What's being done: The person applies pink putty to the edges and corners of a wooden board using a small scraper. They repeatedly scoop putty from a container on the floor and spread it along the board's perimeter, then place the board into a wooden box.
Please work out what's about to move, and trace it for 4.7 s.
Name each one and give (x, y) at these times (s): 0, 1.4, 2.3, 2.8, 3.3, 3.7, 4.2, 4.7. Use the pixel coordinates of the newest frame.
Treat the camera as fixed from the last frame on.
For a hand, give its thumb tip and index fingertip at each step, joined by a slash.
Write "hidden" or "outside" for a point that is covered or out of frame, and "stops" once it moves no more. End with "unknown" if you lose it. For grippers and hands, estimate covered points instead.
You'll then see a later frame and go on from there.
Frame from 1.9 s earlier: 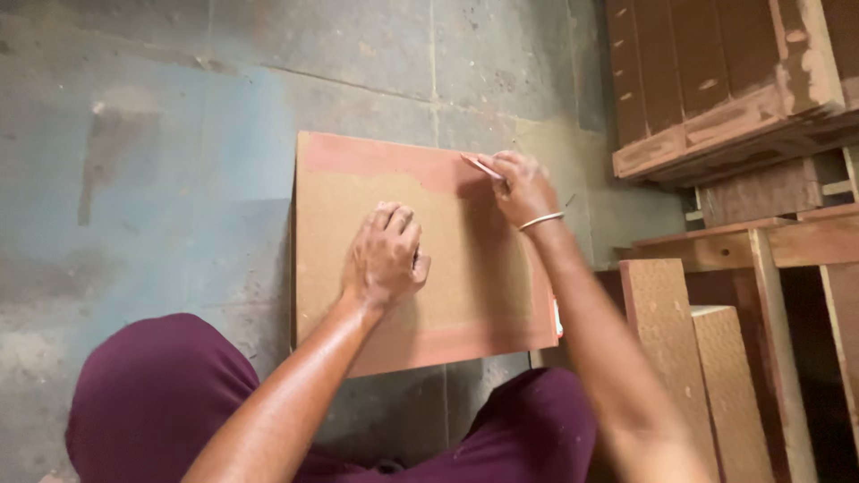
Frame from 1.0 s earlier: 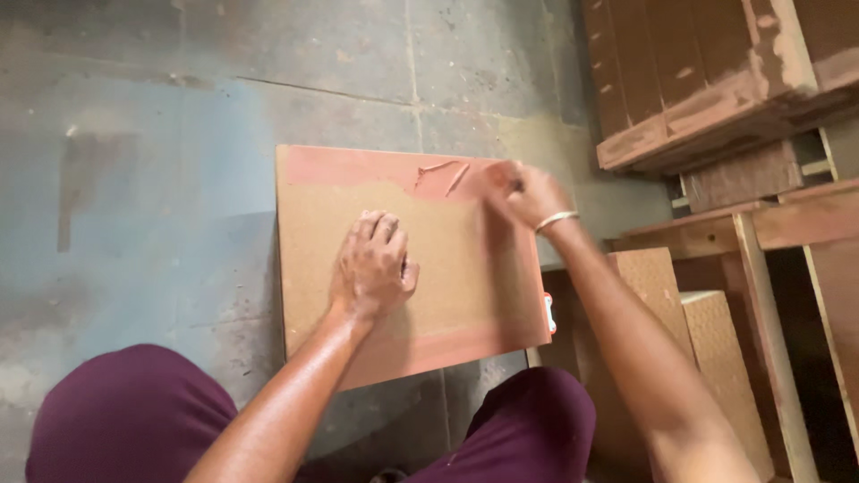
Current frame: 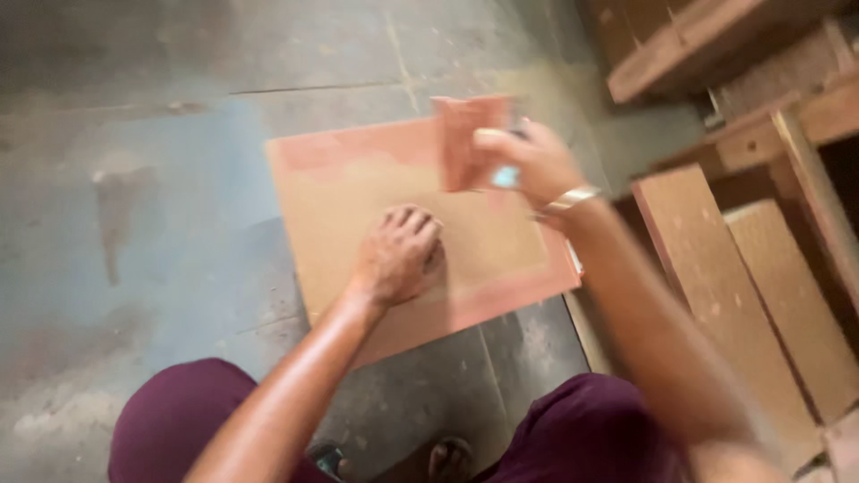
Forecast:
small putty scraper: (475, 142) outside outside outside outside outside outside outside
left hand: (436, 251)/(435, 230) outside outside (635, 477)/(623, 469) (638, 479)/(627, 474) outside/(628, 466) outside/(628, 478) outside/(651, 473)
right hand: (491, 141)/(485, 147) outside outside outside outside outside outside outside

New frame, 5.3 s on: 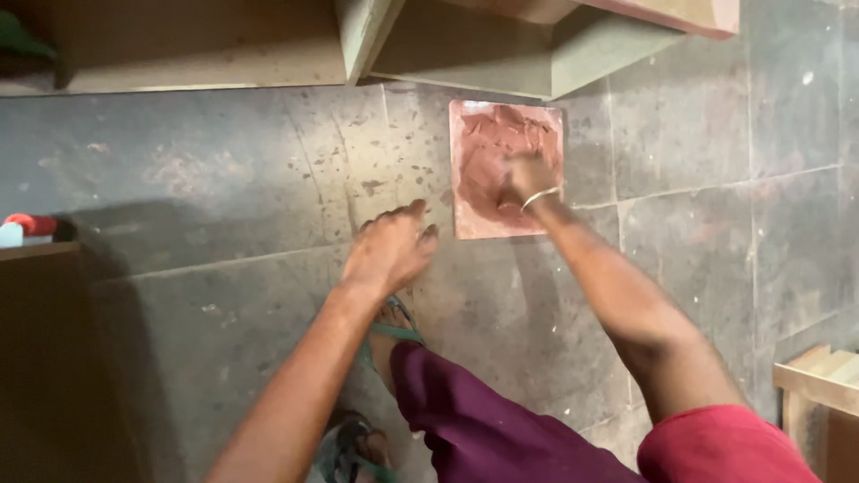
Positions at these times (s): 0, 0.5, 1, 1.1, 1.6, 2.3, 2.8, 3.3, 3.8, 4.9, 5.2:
wooden box with red caster wheels: (56, 369) (56, 369) (56, 369) (56, 369) (56, 369) (56, 369) outside outside outside outside hidden
small putty scraper: (518, 161) (493, 174) (506, 200) (547, 211) (284, 277) hidden hidden hidden hidden hidden hidden
left hand: (433, 229)/(422, 210) (436, 227)/(424, 207) (449, 247)/(442, 223) (448, 249)/(439, 224) (271, 280)/(273, 269) outside outside outside outside outside unknown
right hand: (496, 174)/(498, 166) (491, 169)/(495, 176) (507, 207)/(511, 199) (527, 218)/(529, 211) (311, 297)/(279, 230) unknown

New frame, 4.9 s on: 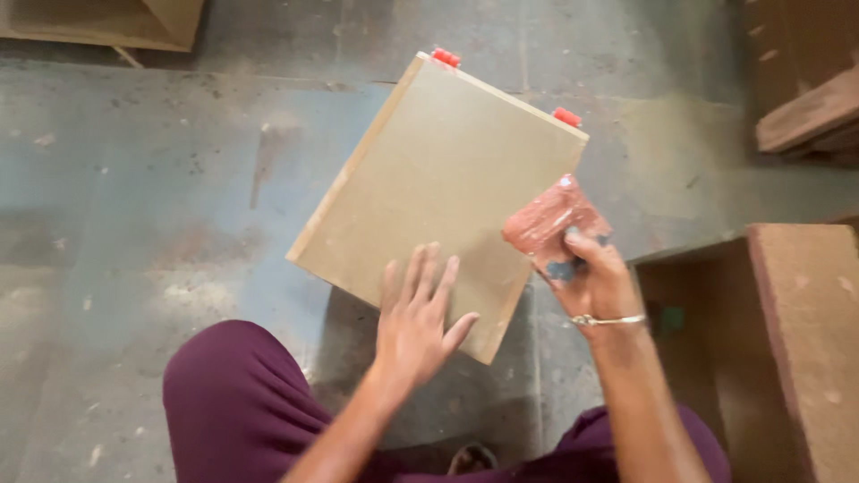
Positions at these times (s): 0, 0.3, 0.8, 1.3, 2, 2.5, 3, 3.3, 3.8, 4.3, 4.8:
small putty scraper: (557, 229) (627, 232) (712, 215) (597, 192) (532, 240) (561, 206) (573, 135) (580, 150) (587, 152) (537, 253) (540, 284)
left hand: (470, 320)/(446, 262) (442, 117)/(394, 76) (590, 448)/(571, 441) (486, 429)/(478, 414) (490, 173)/(492, 149) (493, 171)/(490, 144) (491, 173)/(487, 146) (495, 173)/(490, 146) stops
right hand: (569, 236)/(559, 191) (644, 241)/(634, 193) (728, 225)/(734, 191) (606, 197)/(605, 153) (556, 255)/(537, 236) (578, 207)/(556, 195) (589, 148)/(577, 143) (600, 164)/(578, 157) (606, 166)/(593, 156) (558, 265)/(530, 248) (560, 294)/(527, 271)

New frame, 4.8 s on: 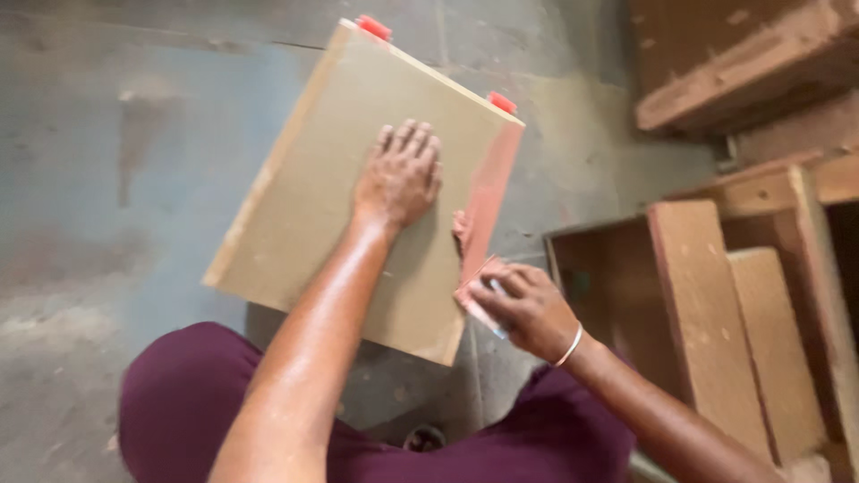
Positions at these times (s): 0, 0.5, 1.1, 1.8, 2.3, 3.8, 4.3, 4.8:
small putty scraper: (483, 301) (461, 291) (463, 385) (464, 387) (503, 164) (469, 349) (465, 386) (453, 371)
left hand: (433, 172)/(426, 141) (434, 171)/(429, 143) (434, 173)/(428, 145) (432, 176)/(428, 144) (432, 175)/(431, 143) (436, 173)/(431, 146) (437, 176)/(429, 150) (444, 180)/(432, 158)
right hand: (503, 309)/(471, 288) (461, 298)/(434, 284) (479, 394)/(450, 369) (478, 386)/(446, 366) (524, 183)/(504, 156) (498, 356)/(469, 336) (484, 400)/(451, 381) (466, 372)/(447, 358)

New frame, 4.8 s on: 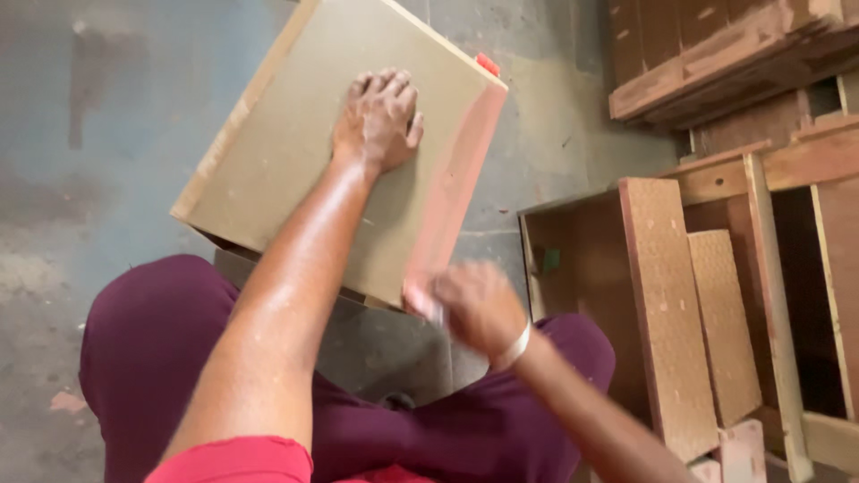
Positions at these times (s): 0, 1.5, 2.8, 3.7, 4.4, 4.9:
small putty scraper: (424, 301) (334, 5) (272, 58) (288, 111) (222, 141) (243, 183)
left hand: (421, 113)/(410, 90) (367, 170)/(337, 179) (101, 111)/(78, 106) (49, 104)/(92, 94) outside/(21, 87) (8, 93)/(78, 89)
right hand: (437, 302)/(418, 288) (325, 9)/(346, 4) (269, 62)/(278, 53) (313, 109)/(299, 90) (231, 155)/(204, 128) (286, 189)/(272, 171)

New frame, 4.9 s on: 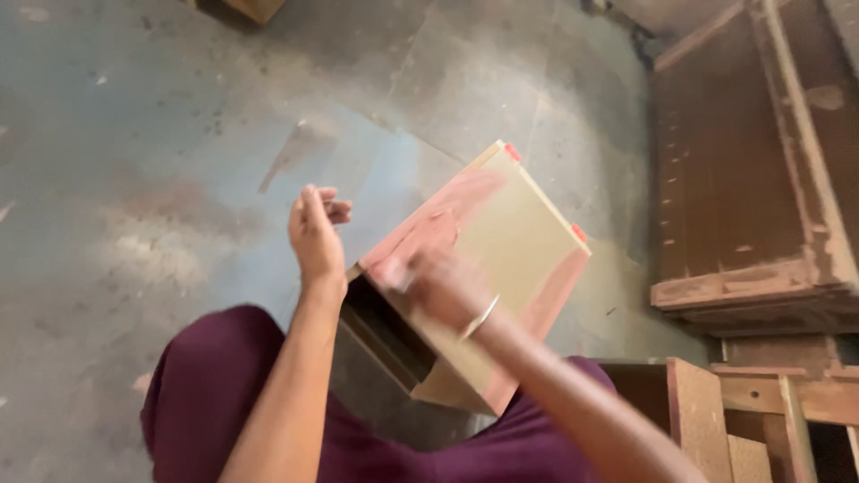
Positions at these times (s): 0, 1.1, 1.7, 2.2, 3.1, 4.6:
small putty scraper: (393, 274) (503, 167) (518, 156) (509, 151) (423, 198) (384, 258)
left hand: (311, 177)/(339, 185) (474, 268)/(469, 251) (494, 286)/(486, 258) (494, 288)/(482, 250) (501, 285)/(491, 251) (479, 405)/(458, 410)
right hand: (423, 288)/(417, 272) (513, 174)/(503, 154) (514, 153)/(520, 165) (502, 145)/(514, 161) (430, 199)/(425, 194) (391, 267)/(375, 251)

